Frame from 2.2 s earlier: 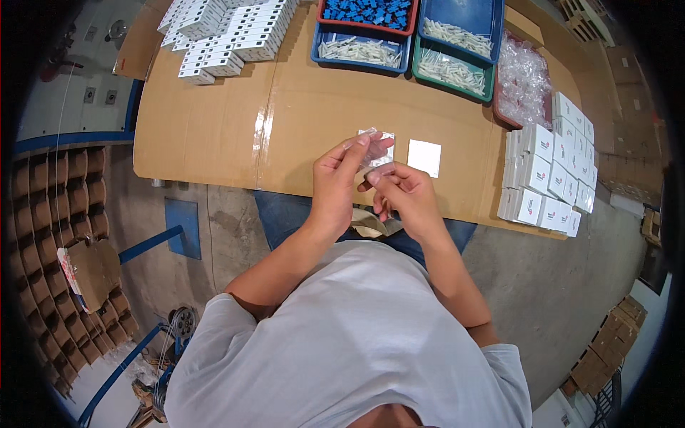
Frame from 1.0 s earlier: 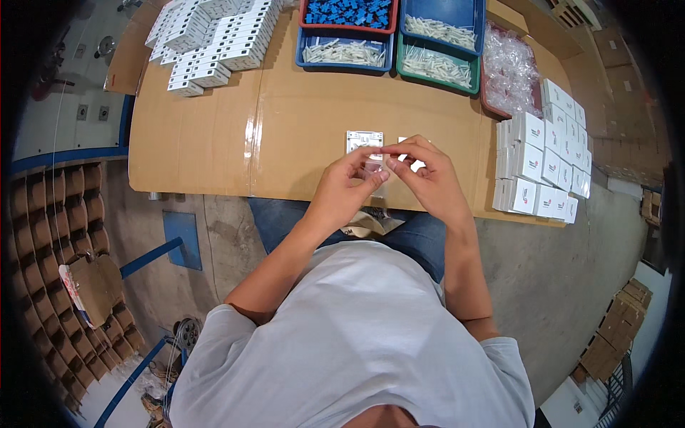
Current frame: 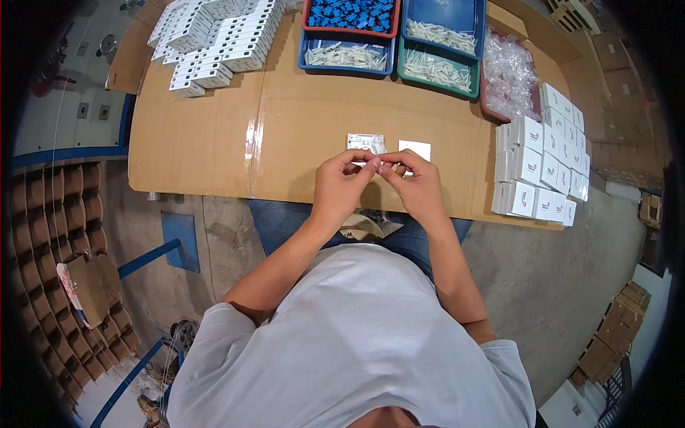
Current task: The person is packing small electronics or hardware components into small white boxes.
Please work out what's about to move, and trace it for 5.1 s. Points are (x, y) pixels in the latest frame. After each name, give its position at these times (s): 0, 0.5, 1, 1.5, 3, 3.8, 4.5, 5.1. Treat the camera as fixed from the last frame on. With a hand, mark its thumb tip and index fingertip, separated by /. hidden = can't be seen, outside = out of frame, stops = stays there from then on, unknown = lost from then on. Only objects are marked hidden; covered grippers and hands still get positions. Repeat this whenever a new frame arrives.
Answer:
small clear plastic bag: (372, 156) (373, 151) (369, 155) (370, 160) (366, 170) (367, 178) stops
left hand: (374, 162)/(375, 160) (371, 164)/(372, 161) (367, 166)/(365, 164) (369, 165)/(367, 165) (359, 166)/(356, 169) (364, 161)/(361, 173) (366, 165)/(362, 173) (364, 159)/(366, 167)
right hand: (381, 169)/(379, 158) (379, 172)/(374, 157) (376, 170)/(373, 159) (379, 170)/(378, 161) (376, 189)/(377, 184) (377, 188)/(375, 178) (381, 191)/(376, 177) (377, 187)/(377, 183)

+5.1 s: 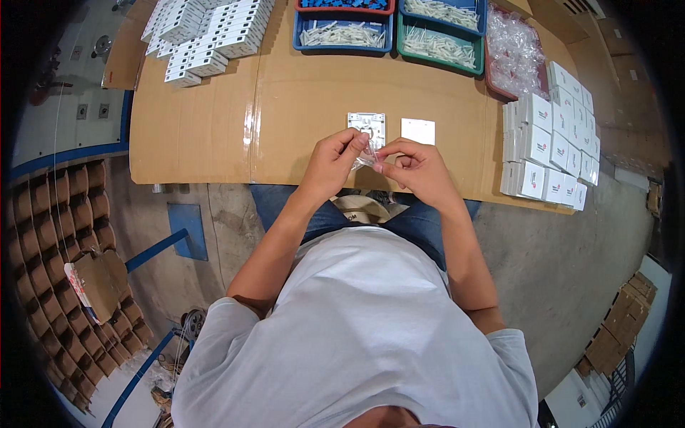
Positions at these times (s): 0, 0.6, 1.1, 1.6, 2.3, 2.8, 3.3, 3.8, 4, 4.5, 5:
small clear plastic bag: (366, 157) (366, 155) (366, 158) (364, 155) (366, 156) (371, 159) (373, 156) (365, 146) (340, 133) stops
left hand: (364, 137)/(367, 146) (363, 140)/(358, 145) (380, 170)/(378, 143) (376, 165)/(379, 145) (372, 162)/(377, 148) (379, 171)/(378, 157) (377, 170)/(380, 151) (373, 156)/(371, 136) (356, 134)/(350, 121) (348, 132)/(340, 122) (351, 136)/(342, 126)
right hand: (379, 167)/(379, 163) (378, 166)/(371, 149) (389, 158)/(377, 151) (393, 163)/(375, 151) (392, 164)/(375, 151) (391, 162)/(380, 154) (412, 141)/(400, 132) (425, 127)/(416, 121) (434, 103)/(430, 96) (432, 54)/(431, 48) (422, 52)/(418, 47)

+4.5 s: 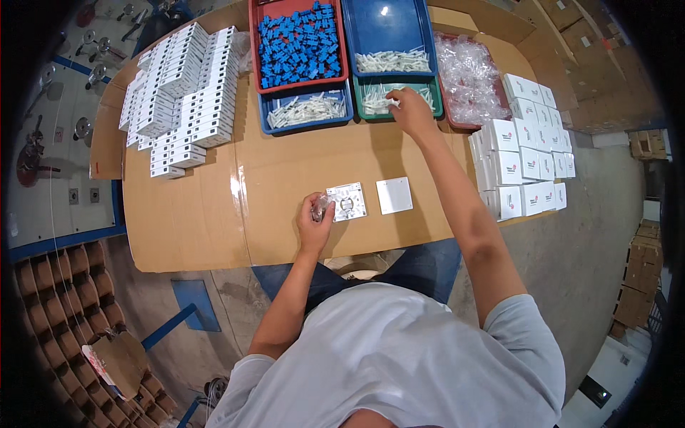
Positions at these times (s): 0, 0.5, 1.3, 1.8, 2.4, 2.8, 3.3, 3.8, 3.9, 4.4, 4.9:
small clear plastic bag: (320, 207) (323, 209) (324, 210) (324, 210) (326, 209) (317, 203) (315, 188) (330, 206) (336, 208) (348, 212) (345, 217)
small screw with white wall plug: hidden hidden hidden hidden (402, 103) (410, 111) (421, 124) (404, 150) (393, 162) (358, 196) hidden
left hand: (331, 203)/(322, 195) (335, 206)/(325, 198) (336, 207)/(325, 200) (336, 207)/(326, 200) (337, 206)/(326, 198) (325, 199)/(321, 191) (319, 187)/(318, 174) (317, 192)/(347, 187) (323, 192)/(359, 191) (335, 196)/(372, 204) (330, 194)/(360, 210)
right hand: (393, 107)/(391, 101) (384, 106)/(379, 102) (393, 110)/(389, 110) (394, 109)/(395, 106) (402, 103)/(403, 103) (419, 113)/(415, 106) (429, 132)/(427, 122) (411, 156)/(407, 147) (401, 166)/(397, 159) (369, 190)/(368, 183) (361, 213)/(357, 205)

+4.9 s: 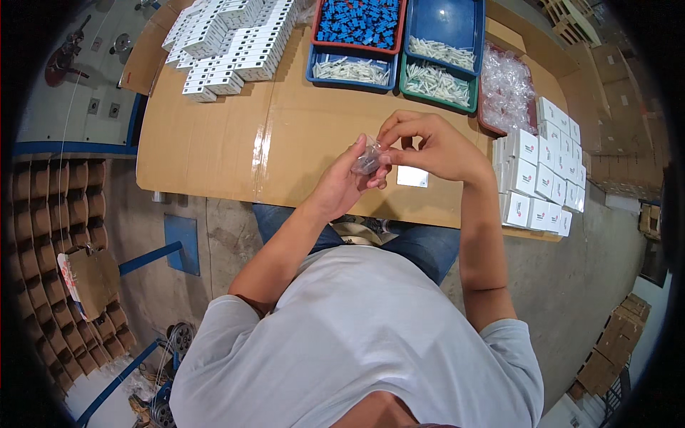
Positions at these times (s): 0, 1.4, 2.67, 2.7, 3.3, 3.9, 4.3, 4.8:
small clear plastic bag: (369, 159) (376, 142) (334, 156) (334, 157) (333, 156) (333, 156) (334, 155) (325, 150)
white plastic wall plug: hidden hidden hidden hidden hidden hidden (432, 46) (441, 71)
left hand: (360, 136)/(384, 159) (391, 155)/(382, 121) (343, 158)/(334, 141) (343, 158)/(334, 141) (345, 158)/(335, 143) (344, 160)/(335, 143) (344, 160)/(336, 142) (322, 143)/(329, 136)
right hand: (387, 156)/(384, 150) (389, 150)/(389, 135) (424, 57)/(418, 48) (425, 58)/(418, 49) (425, 53)/(418, 44) (417, 54)/(412, 48) (433, 48)/(430, 46) (444, 72)/(438, 70)

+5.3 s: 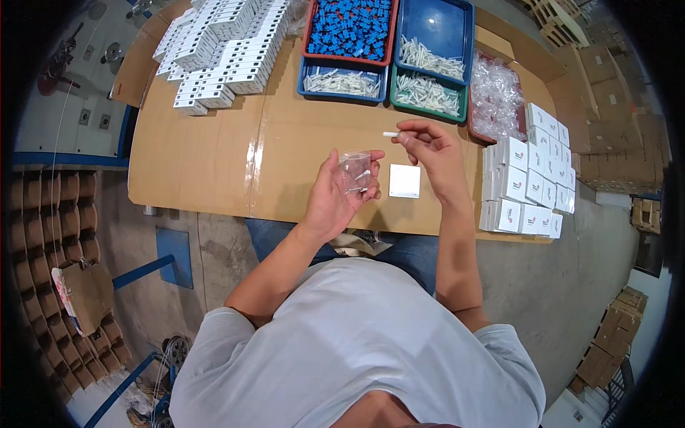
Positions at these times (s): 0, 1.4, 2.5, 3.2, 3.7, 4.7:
small clear plastic bag: (355, 172) (364, 186) (364, 188) (365, 186) (359, 179) (332, 185)
white plastic wall plug: (392, 135) (367, 178) hidden hidden hidden hidden
left hand: (336, 150)/(379, 153) (346, 162)/(388, 172) (351, 163)/(387, 172) (351, 164)/(385, 171) (348, 164)/(378, 176) (323, 170)/(346, 181)
right hand: (404, 136)/(398, 127) (380, 183)/(375, 175) (375, 194)/(373, 191) (380, 185)/(379, 183) (371, 176)/(367, 170) (361, 97)/(357, 87)

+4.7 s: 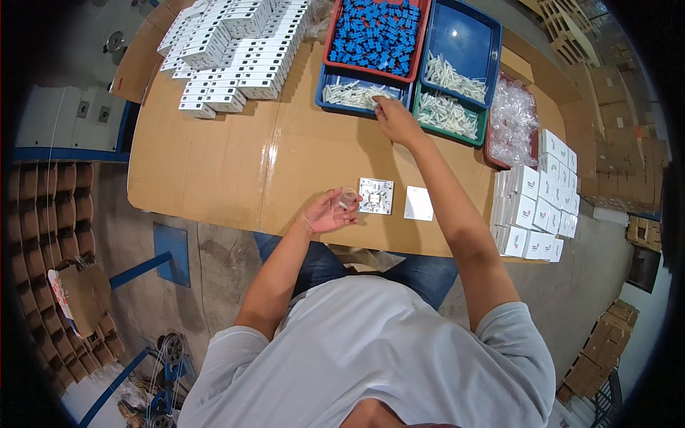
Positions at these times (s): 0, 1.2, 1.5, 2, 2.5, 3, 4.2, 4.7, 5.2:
metal screw with white wall plug: hidden hidden hidden hidden hidden hidden (369, 97) (397, 99) (448, 151)
right hand: (380, 111)/(376, 99) (382, 100)/(375, 92) (378, 106)/(370, 101) (376, 105)/(369, 101) (392, 101)/(384, 94) (391, 105)/(385, 101) (375, 101)/(372, 96) (409, 102)/(405, 96) (458, 157)/(458, 149)

